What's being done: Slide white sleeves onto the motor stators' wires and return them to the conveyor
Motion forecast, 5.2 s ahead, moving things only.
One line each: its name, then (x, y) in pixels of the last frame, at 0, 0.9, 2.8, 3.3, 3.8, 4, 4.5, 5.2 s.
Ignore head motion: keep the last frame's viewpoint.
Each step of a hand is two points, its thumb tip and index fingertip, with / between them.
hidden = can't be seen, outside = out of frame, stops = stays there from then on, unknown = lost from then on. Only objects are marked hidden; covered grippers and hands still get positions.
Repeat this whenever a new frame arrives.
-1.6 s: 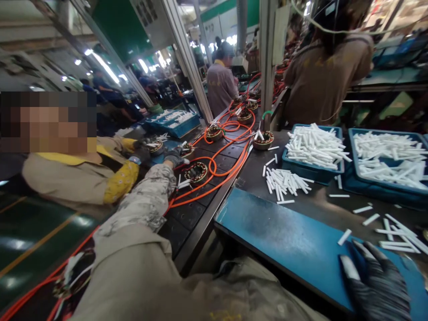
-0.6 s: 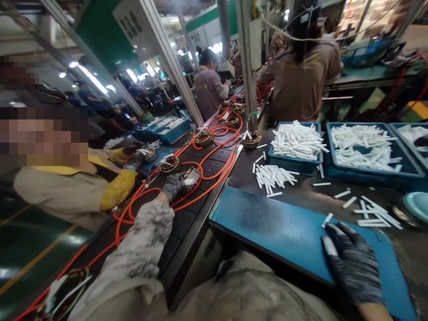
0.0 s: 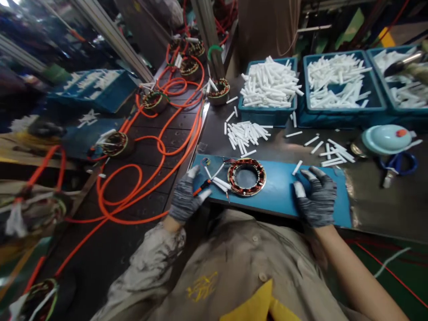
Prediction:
copper-wound stator with orange cable: (246, 177) (246, 177) (253, 190) (253, 196) (252, 194) (248, 196) (249, 193) (254, 193)
left hand: (211, 191)/(204, 171) (227, 161)/(224, 155) unknown
right hand: (296, 184)/(301, 172) (262, 193)/(257, 175) (283, 181)/(272, 182) (276, 190)/(270, 180) (263, 186)/(256, 183) (259, 190)/(252, 191) unknown

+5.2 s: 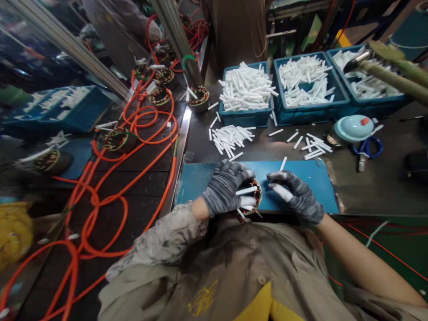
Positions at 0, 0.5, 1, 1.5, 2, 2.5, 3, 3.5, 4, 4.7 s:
copper-wound stator with orange cable: (246, 194) (247, 186) (244, 192) (243, 190) (243, 187) (244, 188) (244, 187) (232, 178) stops
white insulating sleeve: (284, 164) (284, 164) (284, 164) (284, 164) (284, 164) (284, 164) (280, 164) (267, 184) (259, 180) (247, 189)
left hand: (257, 197)/(254, 177) (247, 193)/(252, 183) (236, 189)/(247, 179) (239, 191)/(250, 182) (239, 192)/(250, 181) (243, 191)/(250, 178) (242, 207)/(241, 164) (243, 190)/(233, 167) (242, 190)/(238, 172) (242, 191)/(242, 181)
right hand: (272, 186)/(267, 178) (262, 197)/(249, 188) (241, 190)/(238, 191) (242, 189)/(241, 188) (241, 189)/(241, 189) (243, 191)/(241, 186) (278, 170)/(271, 165) (267, 185)/(264, 179) (257, 183)/(253, 176) (254, 190)/(252, 187)

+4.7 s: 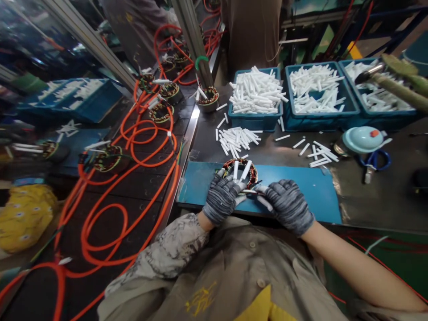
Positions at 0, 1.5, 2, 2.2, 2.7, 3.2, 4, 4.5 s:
copper-wound stator with orange cable: (239, 177) (101, 207) (100, 217) (100, 222) (100, 242) stops
copper-wound stator with orange cable: (107, 159) (107, 159) (170, 171) (193, 175) (244, 184) (254, 184) (257, 187) (257, 189)
left hand: (245, 193)/(246, 184) (118, 188)/(91, 192) unknown
right hand: (258, 193)/(256, 190) (288, 181)/(281, 184) (286, 182)/(278, 185) (282, 182)/(275, 185) (286, 182)/(277, 184) (264, 191)/(255, 183) (271, 186)/(268, 168) (270, 207)/(265, 193)

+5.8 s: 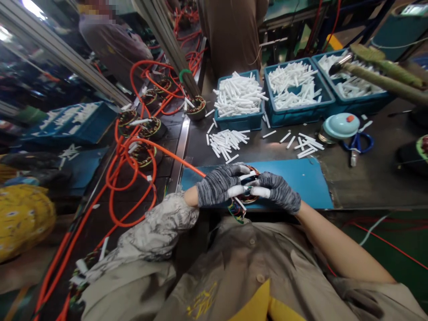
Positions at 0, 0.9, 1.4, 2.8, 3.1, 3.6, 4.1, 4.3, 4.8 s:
copper-wound stator with orange cable: (245, 185) (245, 181) (238, 178) (240, 173) stops
white insulating sleeve: hidden hidden hidden hidden hidden (293, 156) (264, 187) (265, 193) (269, 181)
left hand: (246, 188)/(257, 179) (230, 193)/(237, 171) (231, 194)/(241, 179) (243, 191)/(243, 175) (239, 192)/(246, 179) stops
right hand: (251, 191)/(247, 191) (255, 209)/(248, 204) (248, 192)/(251, 205) (276, 180)/(275, 176) (263, 180)/(254, 178) (289, 163)/(286, 157) (259, 184)/(257, 177) (263, 188)/(254, 179) (265, 182)/(261, 181)

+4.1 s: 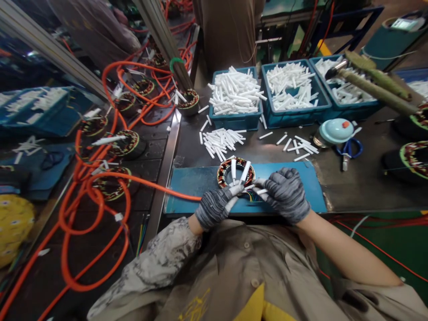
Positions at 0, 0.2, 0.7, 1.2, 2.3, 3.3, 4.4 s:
white insulating sleeve: (261, 191) (262, 197) (266, 185) (264, 198) (250, 187) hidden hidden
left hand: (235, 196)/(245, 184) (235, 196)/(245, 184) (235, 196)/(244, 184) (235, 196)/(245, 184) (237, 196)/(243, 185) (236, 196)/(246, 187) (243, 198)/(246, 175)
right hand: (256, 188)/(254, 181) (260, 192)/(251, 182) (263, 186)/(258, 185) (259, 189)/(252, 183) (252, 188)/(251, 185) (273, 165)/(267, 170) (279, 176)/(291, 155)

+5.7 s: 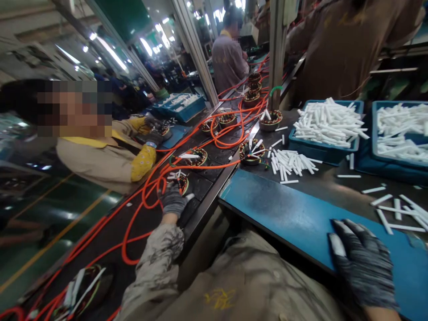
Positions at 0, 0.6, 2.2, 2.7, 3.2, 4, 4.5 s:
copper-wound stator with orange cable: (175, 185) (241, 184) (241, 185) (242, 183) (250, 190) (266, 205) (266, 206)
left hand: (192, 188)/(177, 186) (247, 200)/(241, 178) (231, 177)/(232, 170) (237, 186)/(234, 175) unknown
right hand: (334, 236)/(333, 220) (332, 233)/(333, 221) (332, 232)/(333, 221) (301, 219)/(298, 207) (306, 207)/(297, 193) (285, 202)/(272, 190) (272, 207)/(268, 203)

